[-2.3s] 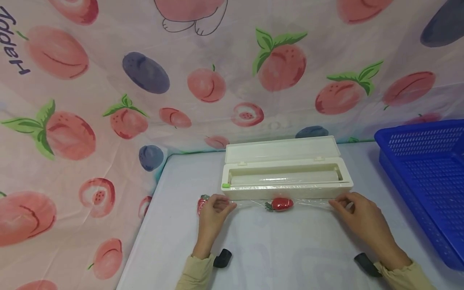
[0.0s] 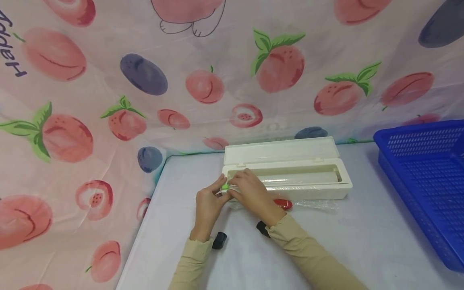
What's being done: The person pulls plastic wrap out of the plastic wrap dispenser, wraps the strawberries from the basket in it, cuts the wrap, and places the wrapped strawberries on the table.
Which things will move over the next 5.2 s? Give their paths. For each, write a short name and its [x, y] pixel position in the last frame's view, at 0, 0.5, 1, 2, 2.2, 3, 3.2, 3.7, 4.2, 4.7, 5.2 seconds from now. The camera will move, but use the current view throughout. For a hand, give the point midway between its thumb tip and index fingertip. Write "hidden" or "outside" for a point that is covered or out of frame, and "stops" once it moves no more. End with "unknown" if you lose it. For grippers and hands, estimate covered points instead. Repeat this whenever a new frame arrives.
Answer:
green slide cutter: [225, 187] [224, 188] [227, 186] [254, 186] [266, 184] [288, 184] [296, 184] [310, 183] [315, 183] [323, 182] [335, 181]
right hand: [230, 188] [226, 186] [230, 187] [257, 188] [269, 187] [291, 185] [299, 185] [314, 184] [318, 185] [328, 184] [338, 180]

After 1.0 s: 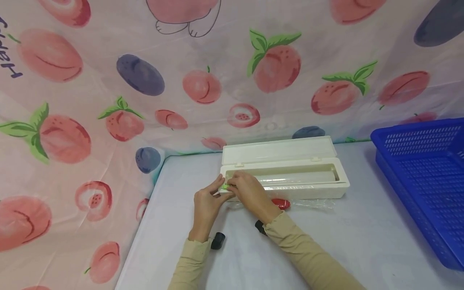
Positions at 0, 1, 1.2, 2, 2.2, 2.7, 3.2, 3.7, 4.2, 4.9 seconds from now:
green slide cutter: [225, 186] [251, 185] [263, 184] [286, 183] [293, 183] [307, 183] [312, 182] [321, 182] [333, 181] [342, 180]
right hand: [228, 187] [255, 188] [267, 187] [289, 185] [296, 184] [311, 183] [316, 184] [325, 183] [335, 180] [345, 180]

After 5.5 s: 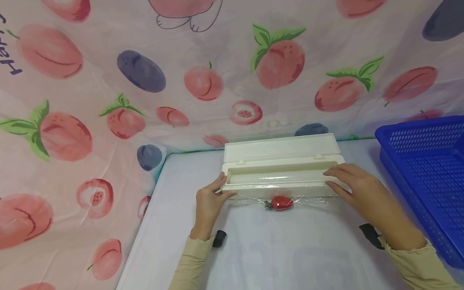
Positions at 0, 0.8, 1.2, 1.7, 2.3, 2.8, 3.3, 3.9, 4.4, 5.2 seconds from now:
red strawberry with green leaves: [281, 203] [279, 203] [278, 203] [278, 204] [277, 203] [278, 207] [278, 211] [278, 217] [279, 222] [281, 228]
clear plastic wrap sheet: [283, 201] [280, 202] [280, 202] [280, 203] [279, 202] [281, 205] [280, 208] [279, 210] [281, 213] [281, 225]
left hand: [232, 183] [232, 184] [232, 184] [232, 184] [232, 184] [231, 184] [230, 184] [270, 218] [276, 224] [277, 229]
right hand: [324, 178] [282, 204] [278, 207] [278, 207] [276, 205] [279, 208] [279, 212] [277, 216] [276, 219] [280, 223]

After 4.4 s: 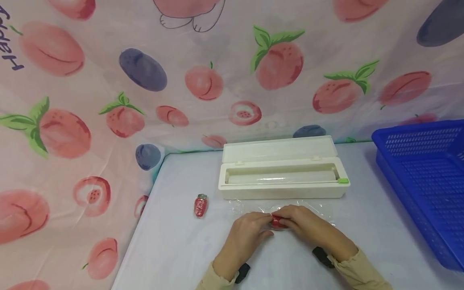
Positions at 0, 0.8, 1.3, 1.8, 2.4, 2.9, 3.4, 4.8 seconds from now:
red strawberry with green leaves: [277, 222] [278, 229] [277, 227] [277, 225] [276, 226] [275, 224] [275, 226] [279, 201]
clear plastic wrap sheet: [278, 213] [278, 225] [278, 224] [277, 224] [276, 224] [275, 224] [275, 225] [275, 194]
left hand: [274, 225] [275, 229] [275, 227] [271, 226] [269, 223] [268, 221] [267, 218] [253, 196]
right hand: [274, 219] [278, 223] [275, 229] [274, 227] [275, 225] [273, 221] [274, 223] [282, 199]

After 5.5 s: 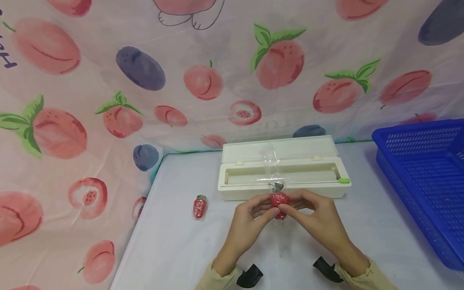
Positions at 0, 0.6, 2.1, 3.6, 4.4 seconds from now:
red strawberry with green leaves: [280, 203] [275, 205] [283, 209] [275, 205] [269, 200]
clear plastic wrap sheet: [278, 193] [274, 196] [283, 208] [275, 208] [270, 204]
left hand: [279, 202] [274, 204] [281, 208] [274, 203] [269, 197]
right hand: [283, 203] [291, 197] [289, 203] [280, 203] [271, 213]

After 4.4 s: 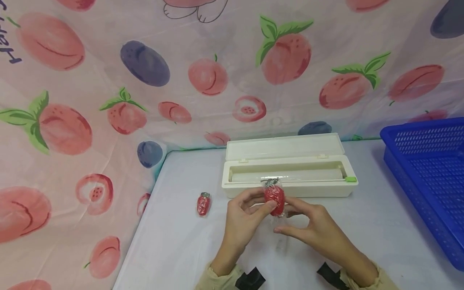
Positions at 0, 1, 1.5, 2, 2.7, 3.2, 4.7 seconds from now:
red strawberry with green leaves: [274, 199] [282, 208] [287, 211] [284, 206] [283, 205] [282, 204] [269, 204]
clear plastic wrap sheet: [275, 203] [284, 208] [287, 210] [284, 205] [283, 204] [282, 203] [269, 203]
left hand: [274, 196] [281, 203] [286, 206] [283, 203] [281, 201] [282, 202] [268, 202]
right hand: [276, 212] [291, 205] [292, 202] [290, 196] [286, 201] stops

